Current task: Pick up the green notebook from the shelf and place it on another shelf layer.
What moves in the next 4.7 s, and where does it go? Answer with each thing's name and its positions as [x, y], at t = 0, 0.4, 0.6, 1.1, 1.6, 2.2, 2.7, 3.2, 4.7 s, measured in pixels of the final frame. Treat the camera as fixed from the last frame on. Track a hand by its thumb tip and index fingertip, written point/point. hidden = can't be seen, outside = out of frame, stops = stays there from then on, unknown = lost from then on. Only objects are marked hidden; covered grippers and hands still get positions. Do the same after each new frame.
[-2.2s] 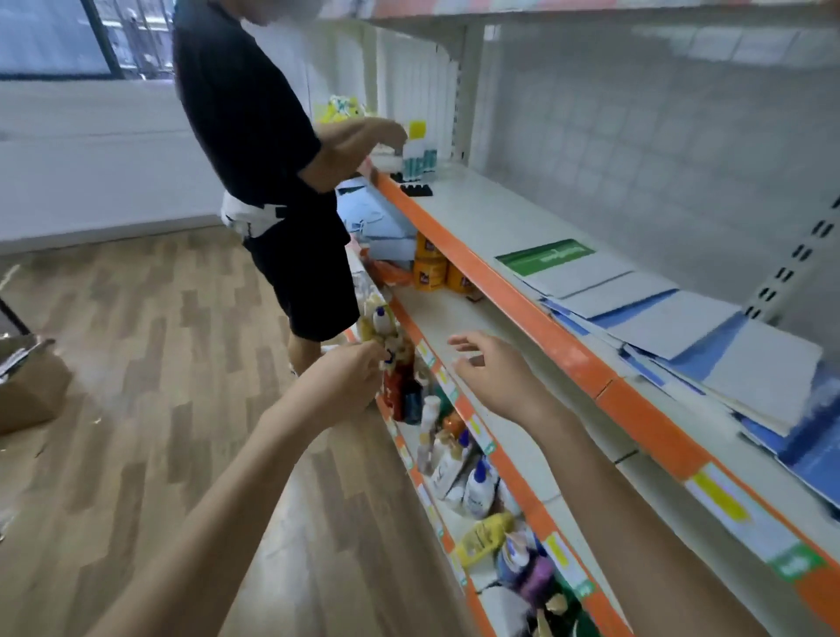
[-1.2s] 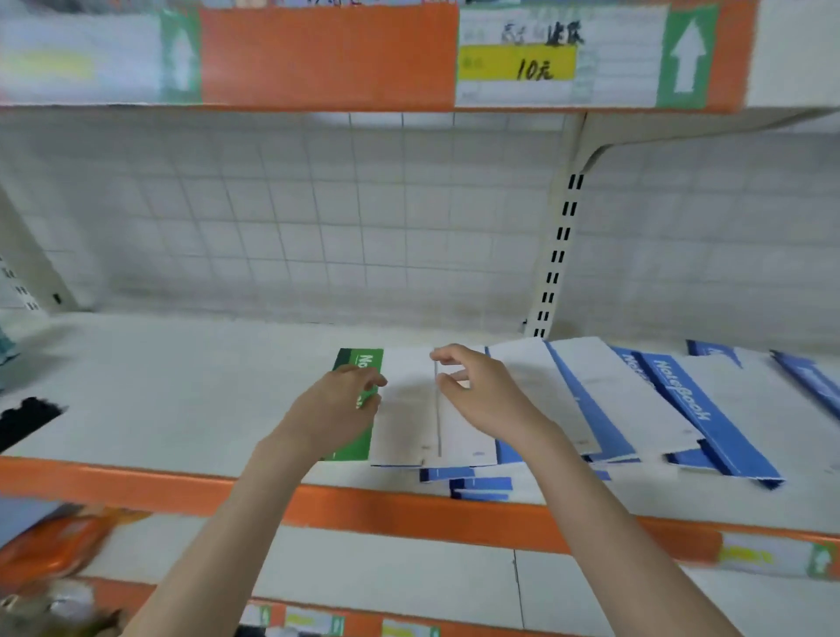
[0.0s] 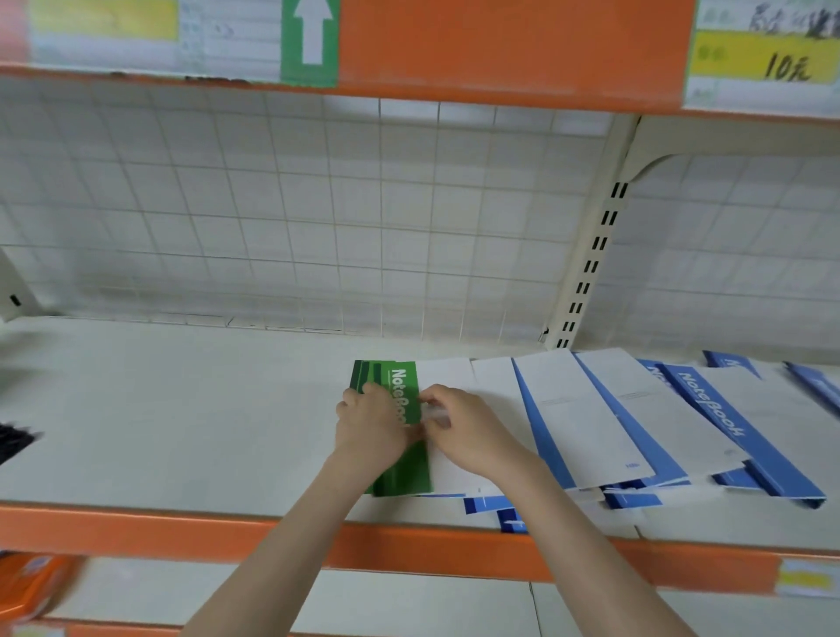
bunch of green and white notebooks: [427, 426] [431, 420] [427, 420] [416, 422] [410, 422] [422, 408] [414, 345] [404, 375] outside
left hand: [425, 421]/[376, 402] [401, 389]/[404, 388] [389, 368]/[398, 366] [398, 419]/[364, 397] [382, 399]/[355, 396] [407, 340]/[421, 374] [385, 325]/[383, 306] [407, 376]/[396, 359] outside
right hand: [421, 415]/[415, 393] [377, 466]/[397, 396] [419, 412]/[411, 378] [413, 404]/[394, 363] [410, 395]/[410, 343] [383, 372]/[394, 319] [442, 334]/[436, 327] [402, 383]/[402, 361] outside

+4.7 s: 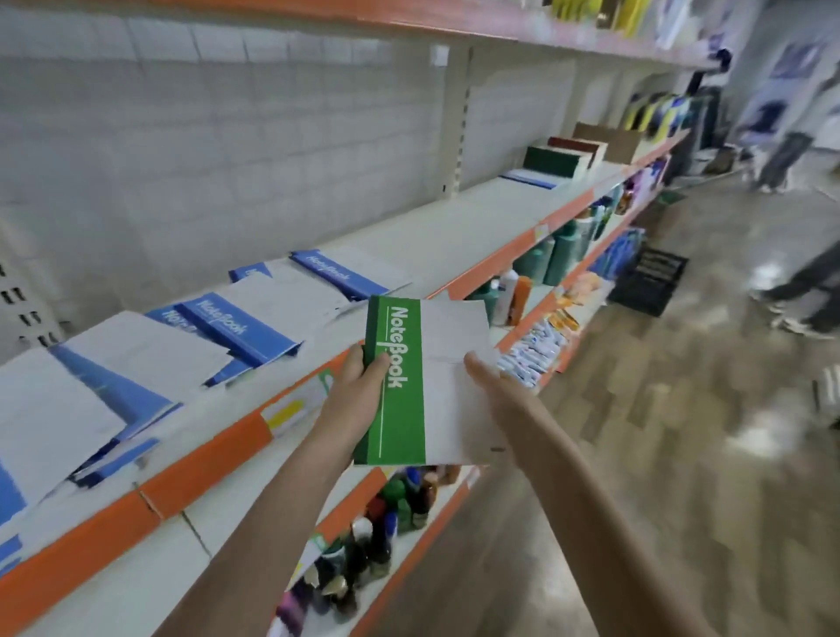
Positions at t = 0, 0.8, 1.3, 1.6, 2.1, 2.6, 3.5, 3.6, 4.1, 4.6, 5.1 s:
bunch of green and white notebooks: [430, 381] [671, 345] [700, 310] [717, 275] [708, 254] [685, 212] [641, 174] [644, 170] [633, 150] [592, 137] [579, 140]
left hand: [381, 349]/[383, 340] [647, 314]/[656, 317] [684, 282]/[687, 282] [704, 251]/[711, 248] [694, 235]/[702, 232] [671, 199]/[678, 196] [618, 176]/[613, 177] [618, 175]/[617, 171] [603, 159]/[607, 157] [567, 138]/[570, 144] [552, 145]/[553, 152]
right hand: [466, 352]/[458, 369] [729, 343]/[708, 341] [750, 303]/[730, 308] [762, 266]/[748, 269] [742, 247]/[728, 251] [714, 204]/[702, 209] [643, 171]/[642, 175] [639, 170]/[638, 174] [622, 153]/[618, 158] [581, 143]/[579, 146] [571, 145]/[571, 151]

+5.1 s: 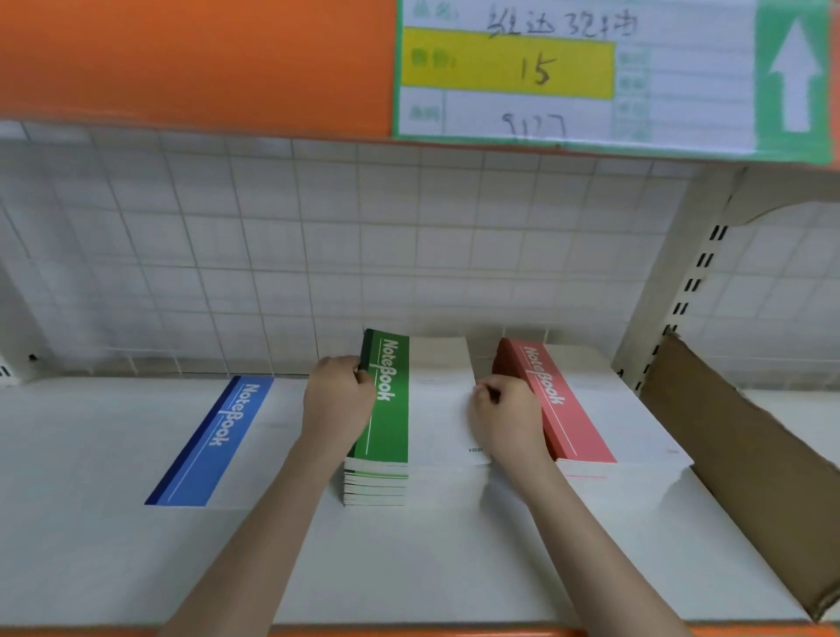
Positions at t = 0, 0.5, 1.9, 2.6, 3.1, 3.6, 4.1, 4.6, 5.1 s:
bunch of green and white notebooks: [417, 398] [418, 402] [436, 447] hidden hidden hidden hidden hidden hidden
left hand: [354, 371]/[362, 389] [358, 380]/[380, 380] outside unknown
right hand: [491, 392]/[479, 411] [482, 401]/[471, 414] [291, 609]/[255, 578] unknown

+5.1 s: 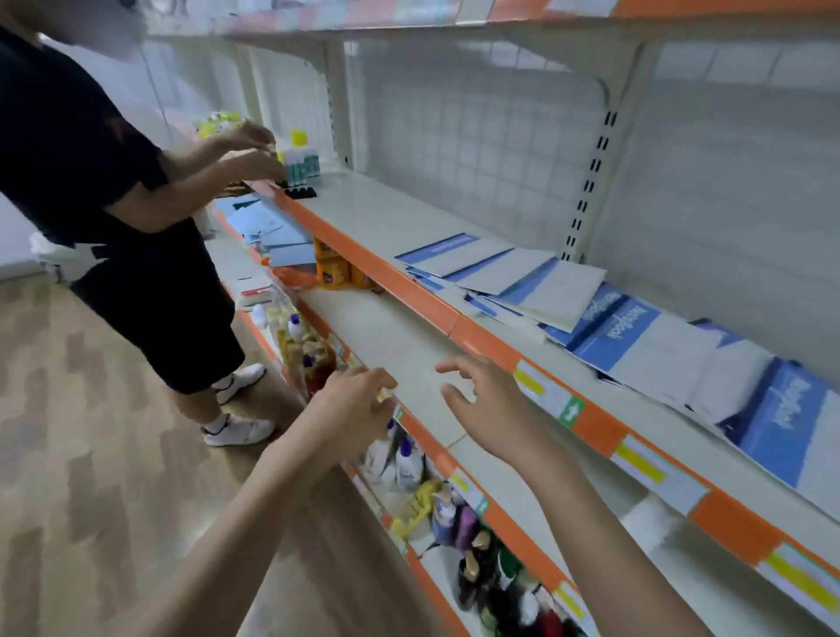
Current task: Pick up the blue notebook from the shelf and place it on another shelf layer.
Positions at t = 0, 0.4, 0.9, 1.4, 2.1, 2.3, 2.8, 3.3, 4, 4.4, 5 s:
bunch of blue and white notebooks: [794, 440] [794, 440] [794, 440] [794, 440] [835, 457] outside outside outside outside outside outside
left hand: [390, 392]/[397, 378] [501, 297]/[508, 288] [605, 315]/[611, 313] [651, 336]/[668, 335] [747, 382]/[751, 384] [752, 382]/[748, 391] [747, 381]/[771, 396] [798, 411]/[795, 393] [789, 401]/[757, 365] [802, 375]/[781, 389] [776, 380]/[761, 330]
right hand: [443, 382]/[430, 365] [542, 294]/[537, 275] [658, 339]/[656, 322] [744, 384]/[758, 369] [756, 391]/[793, 395] [766, 397]/[805, 398] [791, 405]/[820, 386] outside outside outside [836, 388]/[831, 391]

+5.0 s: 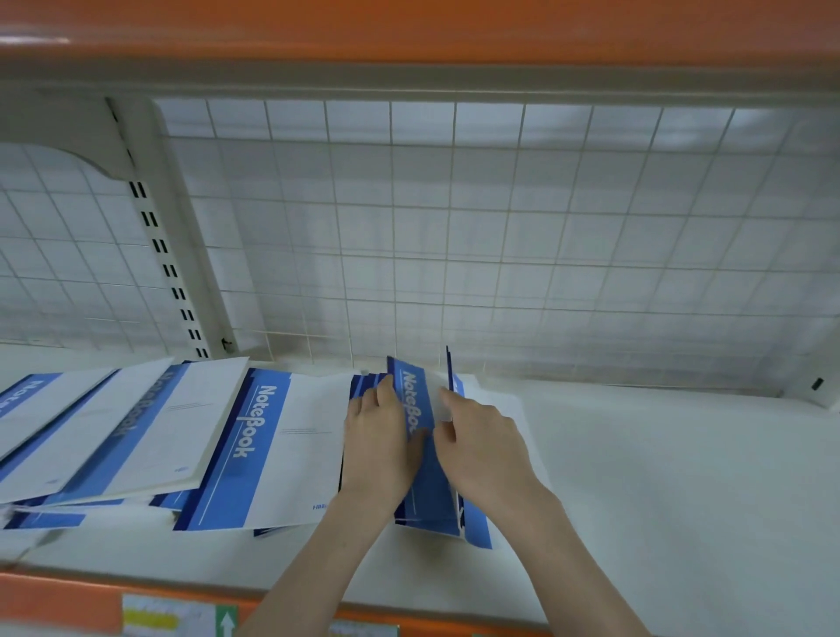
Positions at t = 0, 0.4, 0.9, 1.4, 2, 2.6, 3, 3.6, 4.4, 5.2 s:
bunch of blue and white notebooks: [478, 450] [476, 447] [479, 449] [460, 438] [467, 447] [432, 438] [419, 387] [384, 389] [366, 376] [662, 574]
left hand: [420, 415]/[391, 371] [419, 403]/[445, 405] [437, 441]/[419, 426] [389, 379]/[411, 381] [403, 426]/[376, 419] [429, 383]/[425, 399] [391, 390]/[380, 358] [372, 350]/[357, 340] [351, 355]/[354, 359] [598, 473]/[612, 499]
right hand: [449, 417]/[447, 423] [429, 412]/[431, 358] [450, 399]/[452, 357] [421, 408]/[416, 358] [418, 412]/[397, 353] [406, 407]/[412, 350] [452, 372]/[487, 347] [404, 348]/[403, 338] [413, 376]/[405, 364] [797, 616]/[741, 599]

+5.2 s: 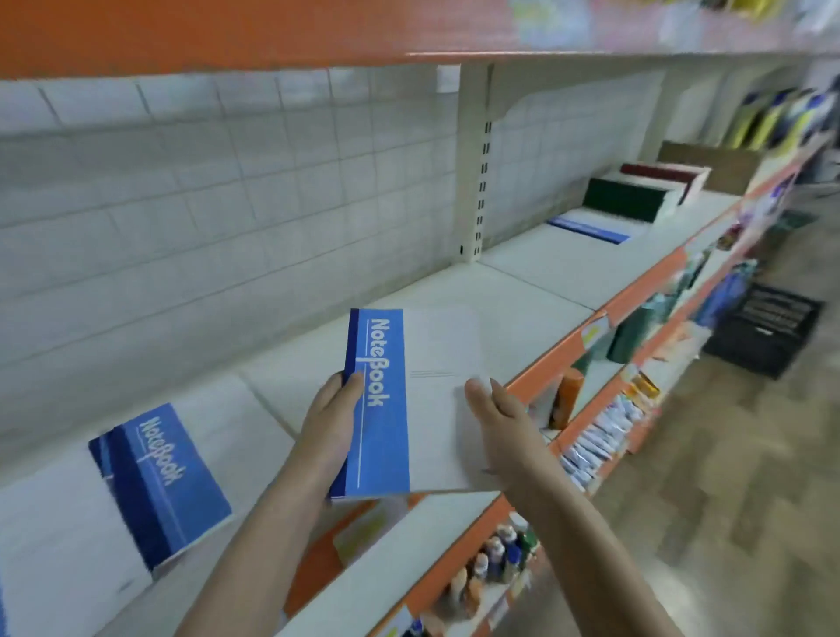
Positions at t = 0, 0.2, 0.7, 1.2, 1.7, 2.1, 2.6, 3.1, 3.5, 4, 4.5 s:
bunch of blue and white notebooks: [416, 401] [535, 398] [798, 419] outside outside outside [766, 225] [699, 234] [645, 220] [605, 222] [599, 226]
left hand: [359, 369]/[375, 379] [484, 365]/[499, 376] [742, 377]/[757, 391] [839, 360]/outside outside [816, 246]/[827, 253] [736, 215]/[743, 215] [676, 228]/[680, 227] [625, 216]/[628, 215] [584, 222]/[588, 228] [579, 221]/[579, 230]
right hand: [474, 374]/[454, 385] [601, 381]/[591, 361] outside outside outside outside [792, 217]/[786, 207] [710, 221]/[702, 220] [652, 209]/[655, 210] [624, 211]/[615, 220] [611, 213]/[604, 215]

